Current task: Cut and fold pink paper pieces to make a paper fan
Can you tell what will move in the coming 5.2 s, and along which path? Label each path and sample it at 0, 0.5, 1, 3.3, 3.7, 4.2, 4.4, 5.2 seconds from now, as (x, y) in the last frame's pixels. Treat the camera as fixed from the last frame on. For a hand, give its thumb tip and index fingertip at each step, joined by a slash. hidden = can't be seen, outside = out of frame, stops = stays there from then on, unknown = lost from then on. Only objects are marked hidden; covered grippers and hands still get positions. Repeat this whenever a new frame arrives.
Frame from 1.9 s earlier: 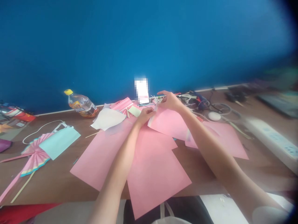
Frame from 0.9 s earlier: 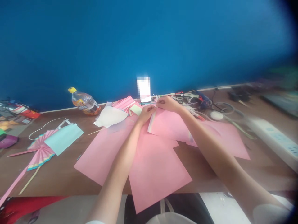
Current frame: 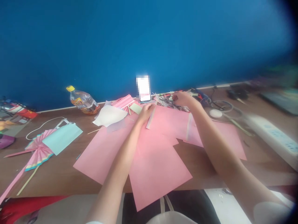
left hand: (155, 105)/(156, 108) (153, 105)/(152, 104) (155, 106)/(154, 101) (156, 108)/(156, 103) (156, 108)/(155, 101) (155, 106)/(154, 100) (155, 107)/(153, 100) (153, 105)/(153, 103)
right hand: (176, 103)/(173, 100) (176, 104)/(171, 98) (174, 101)/(169, 98) (172, 108)/(168, 107) (173, 107)/(169, 106) (178, 99)/(177, 97) (176, 101)/(173, 98) (178, 100)/(174, 100)

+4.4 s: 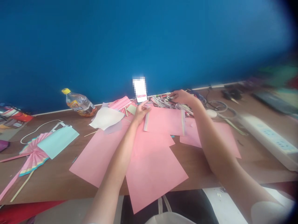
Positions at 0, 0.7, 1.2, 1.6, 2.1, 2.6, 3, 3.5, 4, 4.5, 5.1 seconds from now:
pink paper piece with pale edge strips: (165, 121) (164, 120) (159, 109) (158, 105) (165, 115) (154, 127) (165, 120) (162, 116) (159, 116) (153, 115) (155, 119)
left hand: (151, 108)/(150, 101) (149, 106)/(149, 104) (141, 103)/(141, 103) (139, 103)/(139, 103) (140, 101)/(146, 101) (149, 106)/(150, 107) (148, 105)/(148, 105) (148, 106)/(149, 103) (146, 104)/(145, 104) (144, 104)/(145, 104) (146, 105)/(144, 106)
right hand: (172, 102)/(170, 99) (174, 101)/(171, 101) (169, 96)/(170, 99) (169, 99)/(172, 101) (172, 100)/(173, 100) (160, 113)/(162, 112) (164, 102)/(165, 101) (170, 85)/(167, 93) (168, 86)/(170, 96) (188, 87)/(184, 89) (165, 101)/(165, 100)

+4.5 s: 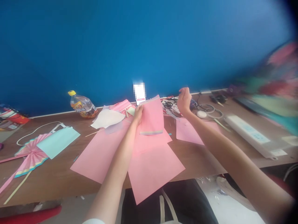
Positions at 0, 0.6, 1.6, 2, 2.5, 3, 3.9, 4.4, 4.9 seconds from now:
pink paper piece with pale edge strips: (152, 116) (154, 120) (154, 121) (156, 122) (159, 122) (159, 110) (152, 105) (151, 108) (155, 108)
left hand: (144, 105)/(145, 106) (145, 107)/(144, 108) (143, 107)/(143, 105) (148, 108)/(145, 105) (155, 112)/(154, 111) (146, 105)/(144, 105) (142, 102)/(146, 104) (144, 105)/(147, 106) unknown
right hand: (182, 90)/(178, 92) (163, 103)/(163, 102) (161, 107)/(159, 103) (161, 106)/(158, 103) (162, 109)/(158, 106) (172, 100)/(171, 102) (161, 102)/(159, 102) (158, 109)/(159, 96) (158, 106)/(160, 96)

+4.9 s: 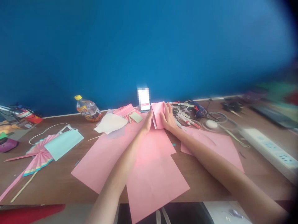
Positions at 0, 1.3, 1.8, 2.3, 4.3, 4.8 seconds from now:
pink paper piece with pale edge strips: (158, 115) (159, 113) (157, 112) (157, 113) (151, 111) (151, 110)
right hand: (162, 113)/(165, 102) (161, 113)/(167, 102) (160, 115)/(160, 108) (159, 114)/(159, 110) (156, 122)/(152, 121) (154, 122)/(151, 122)

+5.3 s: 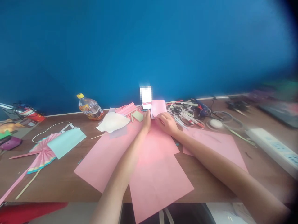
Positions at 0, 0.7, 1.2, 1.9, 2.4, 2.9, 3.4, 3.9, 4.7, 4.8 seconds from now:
pink paper piece with pale edge strips: (159, 110) (161, 110) (161, 109) (164, 107) (164, 116) (161, 116) (161, 121) (162, 121) (162, 119) (162, 119)
right hand: (159, 119)/(156, 120) (159, 118)/(156, 119) (159, 120)/(154, 120) (161, 118)/(156, 118) (172, 102)/(172, 104) (169, 106)/(170, 108) (165, 112)/(165, 112) (166, 110)/(166, 111) (169, 108)/(168, 107) (169, 108)/(168, 107)

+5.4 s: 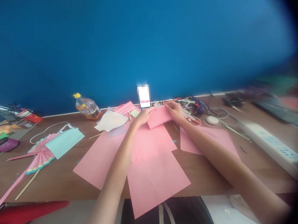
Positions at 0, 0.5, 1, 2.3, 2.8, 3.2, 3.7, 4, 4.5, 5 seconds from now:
left hand: (153, 112)/(157, 107) (153, 112)/(156, 107) (156, 110)/(155, 113) (156, 111)/(154, 114) (153, 112)/(152, 115) (153, 118)/(152, 118) (153, 116)/(152, 117) (153, 116)/(152, 117) (154, 116)/(152, 117) (149, 109)/(149, 114)
right hand: (166, 105)/(165, 105) (165, 106)/(164, 105) (164, 106)/(163, 106) (164, 106)/(163, 106) (166, 107)/(164, 106) (154, 126)/(156, 127) (153, 130)/(156, 134) (151, 133)/(158, 136) (163, 120)/(168, 123) (168, 111)/(168, 113)

